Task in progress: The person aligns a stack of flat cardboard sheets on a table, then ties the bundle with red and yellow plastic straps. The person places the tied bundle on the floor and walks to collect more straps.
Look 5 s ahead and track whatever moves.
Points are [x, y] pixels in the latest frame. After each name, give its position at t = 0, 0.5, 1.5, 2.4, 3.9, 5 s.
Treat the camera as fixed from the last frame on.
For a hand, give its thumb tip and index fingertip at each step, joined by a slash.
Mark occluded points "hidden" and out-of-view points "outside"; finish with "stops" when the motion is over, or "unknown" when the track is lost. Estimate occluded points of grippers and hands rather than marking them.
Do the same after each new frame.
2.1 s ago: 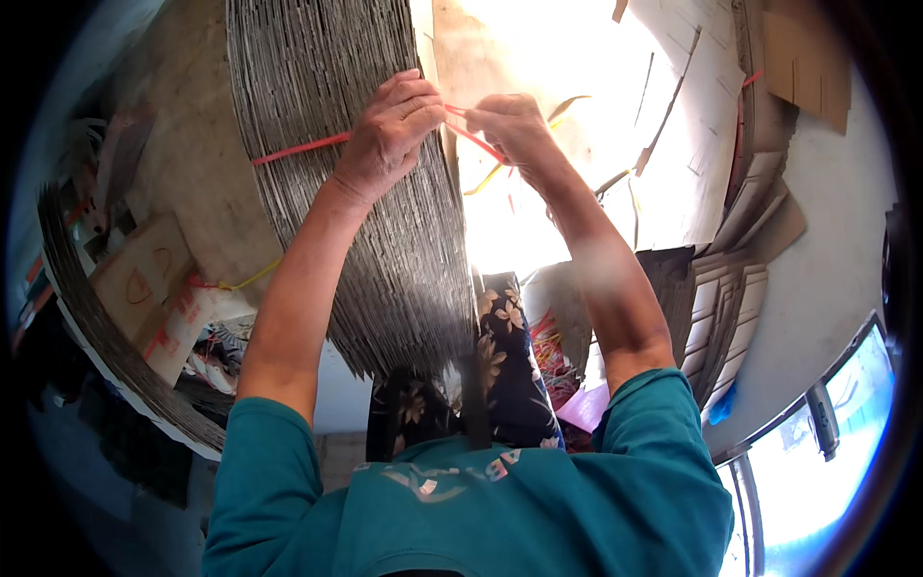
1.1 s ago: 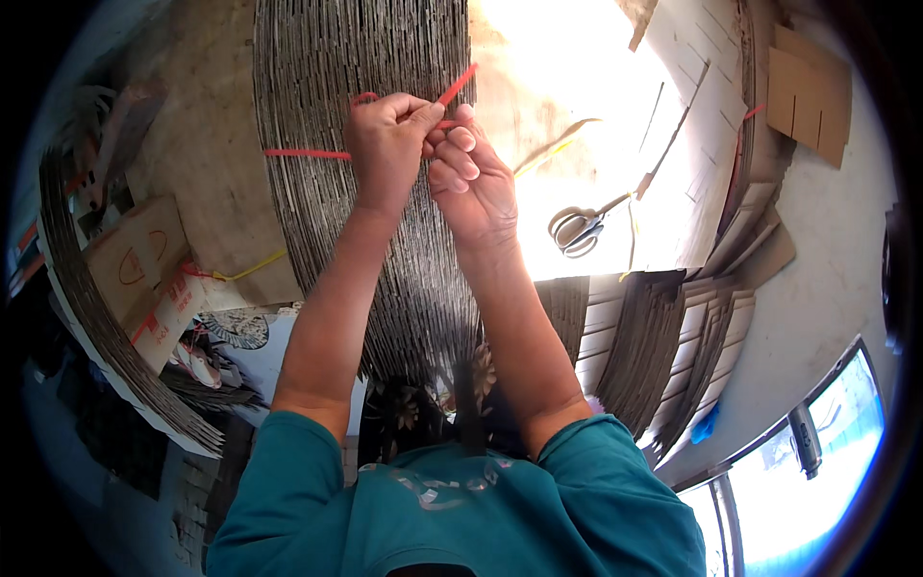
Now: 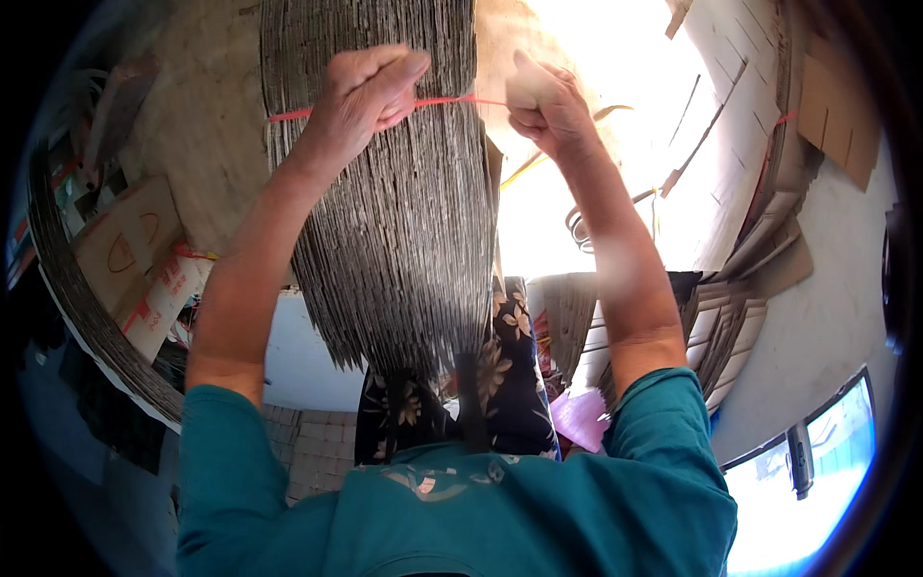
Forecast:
red plastic strap: [425, 102] [427, 105] [426, 105] [395, 105] [399, 104] [444, 103]
left hand: [428, 58]/[398, 102] [428, 72]/[400, 110] [424, 72]/[402, 113] [536, 90]/[510, 115] [330, 115]/[323, 103] [416, 122]/[422, 130]
right hand: [515, 53]/[534, 91] [566, 96]/[570, 89] [527, 62]/[519, 107] [487, 52]/[496, 93] [504, 45]/[521, 93] [502, 49]/[515, 92]

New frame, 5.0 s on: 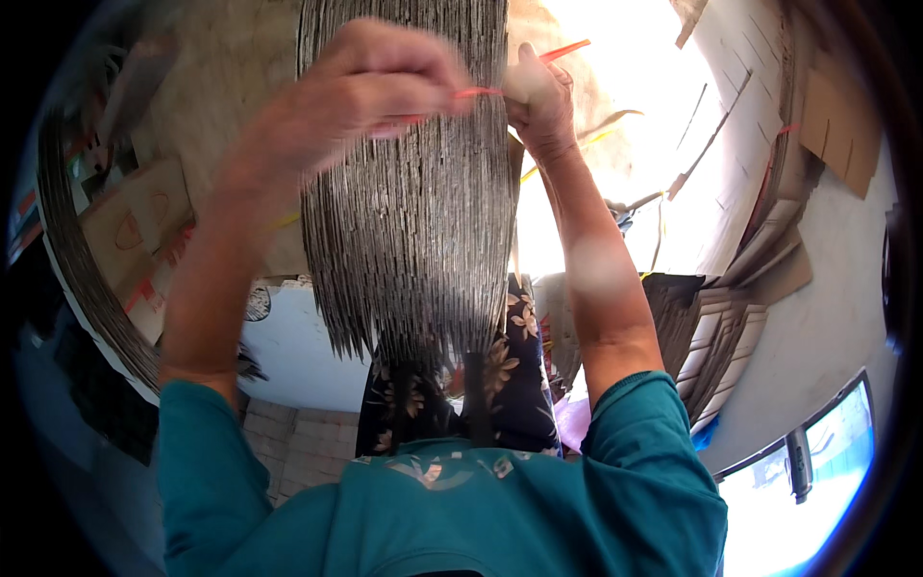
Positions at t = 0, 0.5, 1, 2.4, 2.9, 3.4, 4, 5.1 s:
stack of flat cardboard sheets: [408, 144] [408, 144] [408, 144] [408, 144] [396, 146] [400, 161] [374, 178] [390, 163]
red plastic strap: [469, 94] [475, 87] [381, 87] [471, 79] [417, 70] stops
yellow plastic strap: [288, 221] [288, 221] [288, 221] [288, 221] [288, 221] [288, 221] [251, 265] [229, 189]
left hand: [447, 107]/[451, 116] [597, 60]/[585, 43] [502, 95]/[521, 81] [472, 44]/[465, 35] [296, 97]/[264, 57] [338, 272]/[339, 230] [304, 212]/[311, 220] [258, 153]/[265, 151]
right hand: [522, 47]/[533, 88] [521, 86]/[509, 81] [521, 59]/[501, 63] [512, 104]/[510, 107] [542, 120]/[538, 98] [476, 199]/[516, 158] [348, 245]/[329, 215] [356, 244]/[349, 234]

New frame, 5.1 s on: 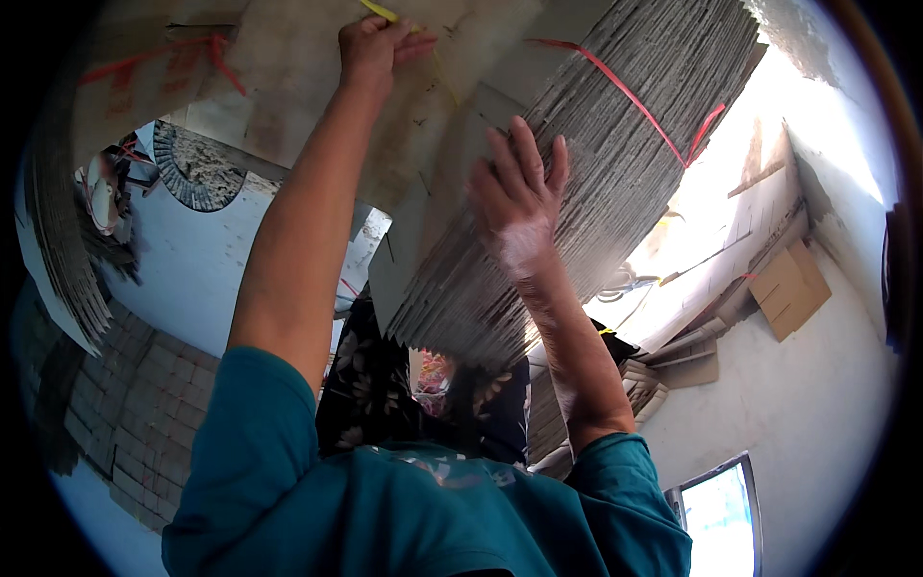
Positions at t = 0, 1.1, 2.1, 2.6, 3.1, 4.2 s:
yellow plastic strap: [397, 20] [754, 354] [637, 242] [653, 250] [723, 320] [663, 287]
left hand: [406, 19]/[409, 23] [670, 266]/[674, 261] [611, 246]/[621, 251] [608, 245]/[618, 247] [622, 256]/[629, 258] [619, 248]/[615, 245]
right hand: [473, 189]/[485, 175] [585, 284]/[612, 271] [587, 234]/[592, 230] [598, 245]/[596, 250] [710, 306]/[719, 299] [613, 260]/[611, 259]

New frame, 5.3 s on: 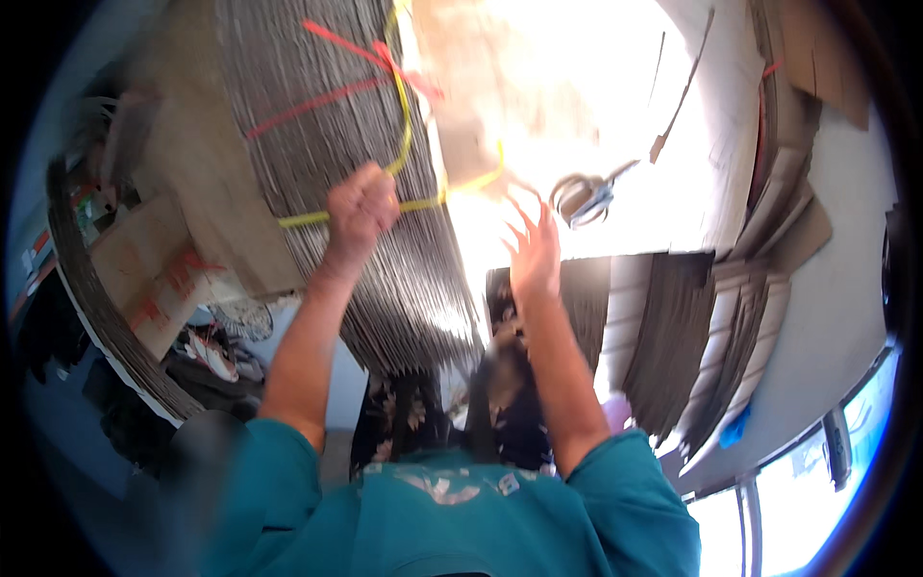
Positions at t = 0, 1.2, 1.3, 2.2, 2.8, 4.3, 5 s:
yellow plastic strap: [411, 205] [408, 207] [408, 206] [327, 213] [332, 215] [412, 198] [324, 213]
scissors: [591, 195] [591, 195] [591, 195] [591, 195] [591, 195] [598, 187] [583, 228]
left hand: [387, 177]/[376, 208] [375, 169]/[366, 205] [372, 167]/[364, 204] [475, 201]/[501, 169] [439, 222]/[446, 221] [393, 185]/[392, 162] [489, 162]/[484, 164]
right hand: [543, 209]/[526, 194] [457, 154]/[473, 189] [456, 154]/[474, 187] [474, 193]/[462, 182] [459, 212]/[455, 202] [570, 200]/[577, 185] [568, 233]/[573, 212]

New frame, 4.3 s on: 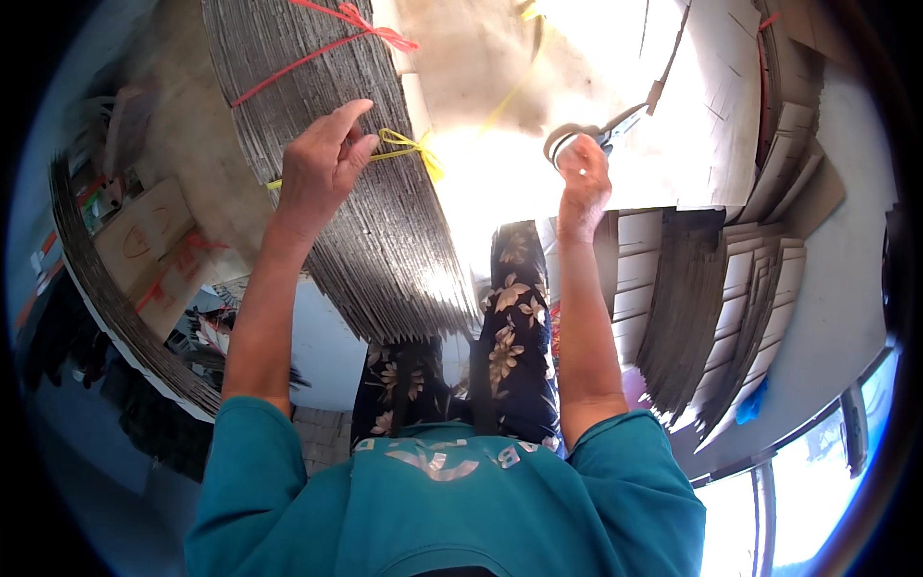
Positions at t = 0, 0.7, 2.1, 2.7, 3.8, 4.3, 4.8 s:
stack of flat cardboard sheets: [325, 115] [325, 115] [325, 115] [344, 104] [272, 327] [287, 441] [320, 517]
yellow plastic strap: [392, 151] [307, 173] [457, 125] stops
scissors: [594, 138] [581, 181] [550, 139] [574, 120] [574, 120] hidden hidden
yellow strap offcut: hidden [530, 79] outside outside outside hidden hidden
left hand: [372, 139]/[370, 117] [470, 111]/[465, 114] [636, 34]/[624, 23] [278, 160]/[257, 150] [253, 513]/[195, 494] [305, 554]/[295, 552] [326, 528]/[330, 538]
right hand: [565, 153]/[573, 138] [565, 186]/[571, 167] [536, 156]/[558, 140] [495, 60]/[491, 71] [388, 191]/[394, 202] [294, 331]/[318, 323] unknown

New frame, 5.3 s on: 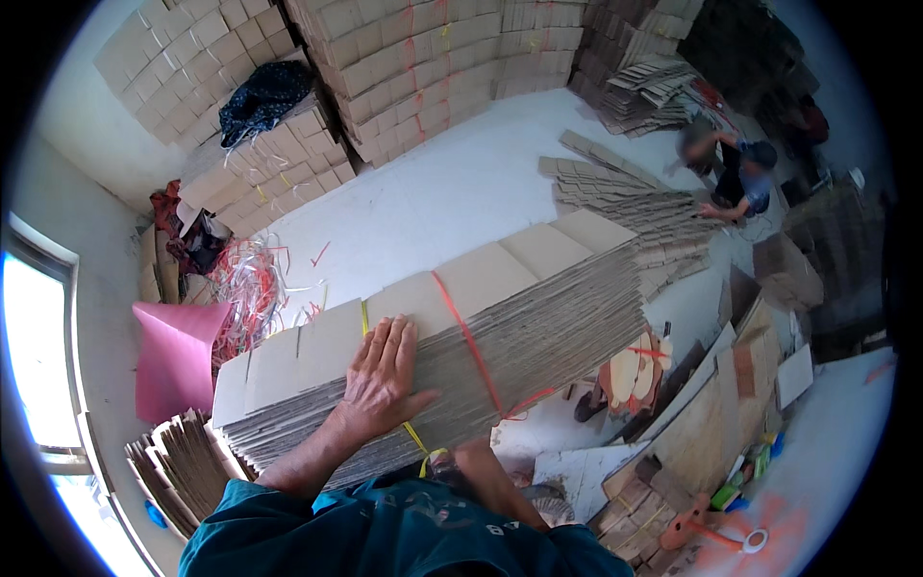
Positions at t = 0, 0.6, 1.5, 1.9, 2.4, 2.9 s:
stack of flat cardboard sheets: [440, 346] [459, 199] [466, 153] [467, 146] [463, 134] [463, 134]
left hand: [428, 394]/[410, 326] [458, 201]/[442, 150] [462, 128]/[447, 116] [458, 126]/[447, 111] [433, 184]/[426, 175] [356, 218]/[347, 220]

